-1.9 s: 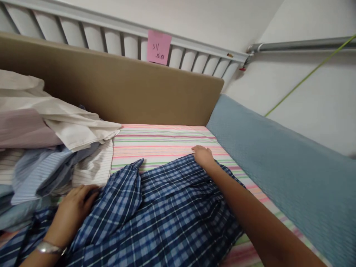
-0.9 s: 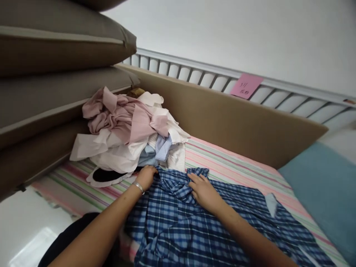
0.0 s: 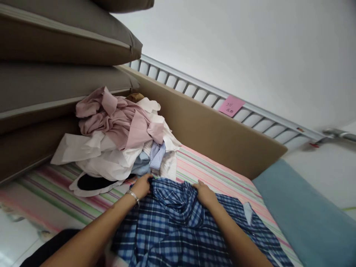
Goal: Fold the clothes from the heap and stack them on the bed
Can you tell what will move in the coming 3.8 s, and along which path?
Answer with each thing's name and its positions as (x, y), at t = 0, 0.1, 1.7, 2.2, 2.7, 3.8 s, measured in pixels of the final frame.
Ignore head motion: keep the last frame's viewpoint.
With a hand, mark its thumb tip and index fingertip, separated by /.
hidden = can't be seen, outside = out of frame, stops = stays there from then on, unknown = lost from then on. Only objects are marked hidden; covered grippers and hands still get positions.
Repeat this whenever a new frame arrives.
blue plaid shirt: (192, 226) (195, 225) (208, 239) (197, 228) (196, 222) (222, 253)
left hand: (148, 184)/(154, 177) (148, 183)/(155, 177) (148, 186)/(156, 181) (148, 184)/(154, 178) (149, 184)/(153, 180) (133, 266)/(138, 249)
right hand: (203, 192)/(194, 187) (202, 192)/(195, 190) outside (281, 222)/(278, 221) (249, 202)/(252, 199) outside/(189, 254)

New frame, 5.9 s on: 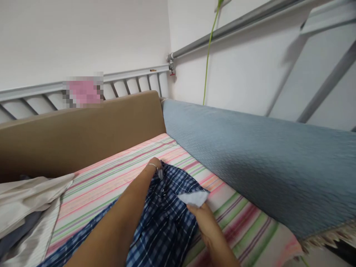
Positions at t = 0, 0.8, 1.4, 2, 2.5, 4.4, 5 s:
blue plaid shirt: (153, 226) (111, 254) (137, 241) (139, 241) outside outside outside
left hand: (165, 163)/(163, 161) (121, 186)/(131, 184) (151, 176)/(153, 167) (151, 174)/(148, 175) (118, 194)/(118, 193) (126, 220)/(130, 208) (119, 223)/(124, 221)
right hand: (187, 203)/(185, 195) (180, 229)/(178, 230) (191, 218)/(189, 201) (193, 204)/(189, 207) outside unknown

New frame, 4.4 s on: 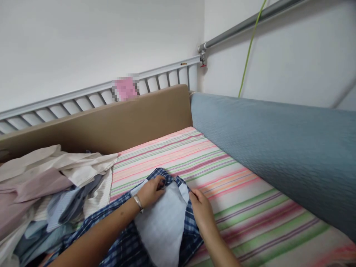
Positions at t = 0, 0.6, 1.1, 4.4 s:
blue plaid shirt: (139, 230) (143, 227) (134, 234) outside
left hand: (163, 190)/(165, 182) (160, 189)/(162, 190) (141, 198)/(150, 196) outside

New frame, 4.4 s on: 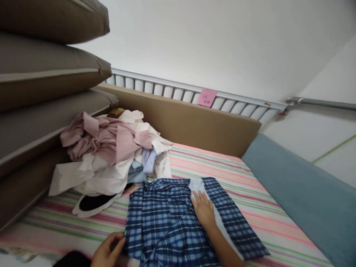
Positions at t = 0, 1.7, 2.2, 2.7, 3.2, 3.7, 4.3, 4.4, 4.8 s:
blue plaid shirt: (181, 221) (229, 220) (215, 216) (212, 215) (193, 226) (191, 228) stops
left hand: (127, 237)/(126, 241) (243, 189)/(238, 188) (182, 185)/(180, 185) (191, 183)/(189, 181) (164, 233)/(156, 233) (163, 195)/(158, 201) (170, 188)/(167, 195) (170, 186)/(167, 192) (166, 188)/(164, 192)

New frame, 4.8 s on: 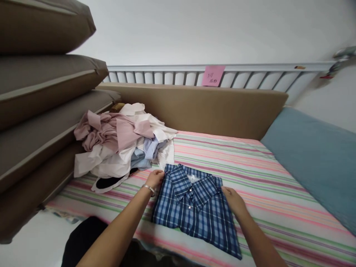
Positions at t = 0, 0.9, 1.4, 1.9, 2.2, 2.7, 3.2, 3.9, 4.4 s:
blue plaid shirt: (194, 208) (200, 220) (194, 212) (194, 207) (195, 207) (193, 204) (197, 202) (301, 199) (351, 214)
left hand: (167, 172)/(165, 175) (166, 202)/(161, 204) (167, 185)/(163, 190) (167, 176)/(168, 178) (165, 170)/(165, 179) (167, 172)/(167, 175) (167, 175)/(167, 179) (243, 153)/(244, 155) (282, 164)/(282, 165)
right hand: (223, 188)/(220, 191) (240, 238)/(236, 233) (212, 220)/(211, 208) (202, 220)/(200, 207) (232, 199)/(229, 193) (222, 188)/(220, 189) (217, 186)/(216, 186) (323, 213)/(317, 206) outside

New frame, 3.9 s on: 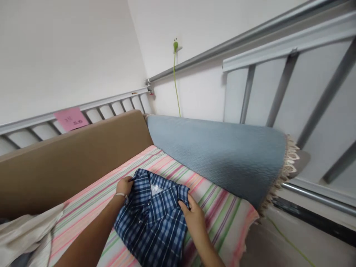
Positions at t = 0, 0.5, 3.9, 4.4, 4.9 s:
blue plaid shirt: (153, 219) (182, 191) (95, 256) stops
left hand: (132, 182)/(135, 182) (163, 164)/(165, 163) unknown
right hand: (180, 199)/(180, 190) (201, 190)/(206, 181) unknown

